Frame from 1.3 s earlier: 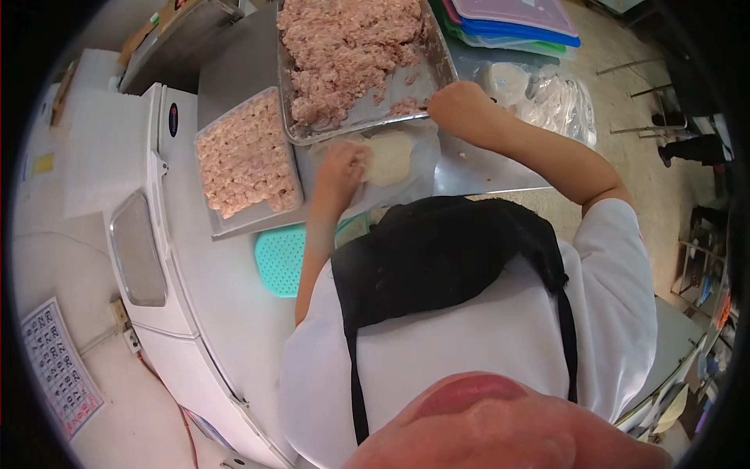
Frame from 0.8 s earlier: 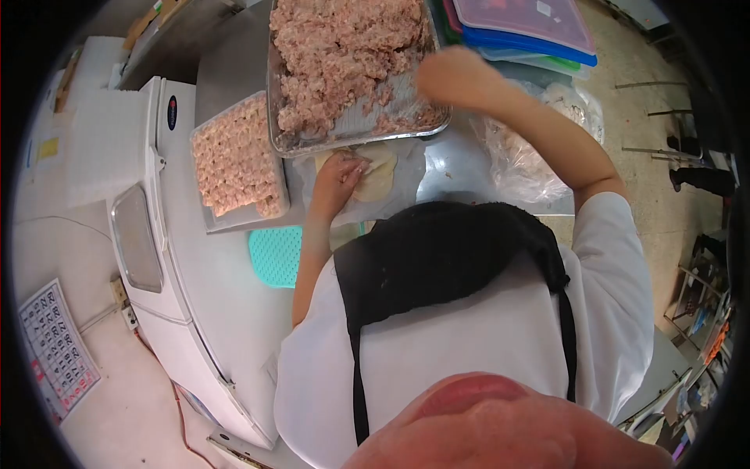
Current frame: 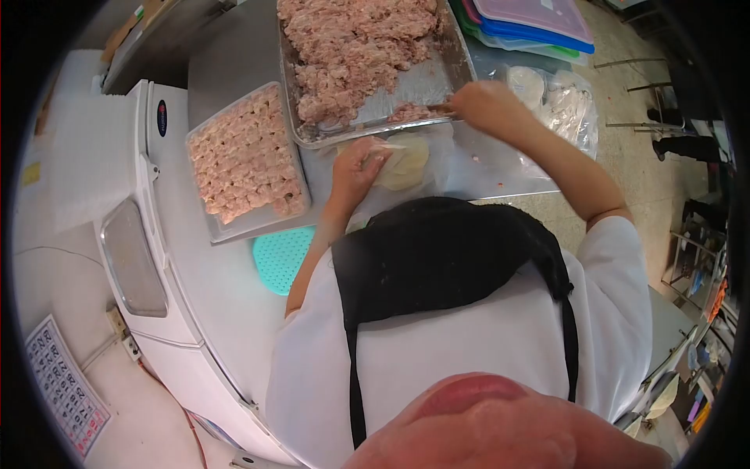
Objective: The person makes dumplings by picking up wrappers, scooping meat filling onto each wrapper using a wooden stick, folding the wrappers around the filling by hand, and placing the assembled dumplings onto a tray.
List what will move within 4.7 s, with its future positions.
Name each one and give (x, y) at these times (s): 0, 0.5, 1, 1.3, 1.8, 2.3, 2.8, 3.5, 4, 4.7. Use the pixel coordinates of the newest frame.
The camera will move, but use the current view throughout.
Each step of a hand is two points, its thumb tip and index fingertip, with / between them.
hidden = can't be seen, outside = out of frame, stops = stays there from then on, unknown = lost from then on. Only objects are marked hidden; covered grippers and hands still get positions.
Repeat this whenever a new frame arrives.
wooden filling stick: (427, 110) (368, 116) (438, 64) (416, 63) (409, 79) (423, 38) (406, 69) (419, 53) (402, 53) (449, 88)
round dumpling wrapper: (390, 152) (354, 170) (382, 81) (378, 61) (352, 81) (360, 35) (352, 68) (336, 62) (353, 68) (387, 88)
left hand: (382, 156)/(385, 144) (356, 173)/(361, 162) (367, 67)/(363, 56) (341, 38)/(361, 31) (295, 63)/(342, 45) (377, 41)/(355, 17) (376, 75)/(374, 56) (359, 68)/(344, 42) (370, 76)/(354, 60) (411, 101)/(396, 80)
right hand: (461, 105)/(466, 107) (388, 114)/(396, 120) (451, 67)/(427, 82) (427, 76)/(411, 74) (451, 92)/(443, 77) (463, 51)/(453, 64) (426, 77)/(413, 65) (453, 71)/(443, 58) (435, 66)/(430, 55) (486, 97)/(473, 77)

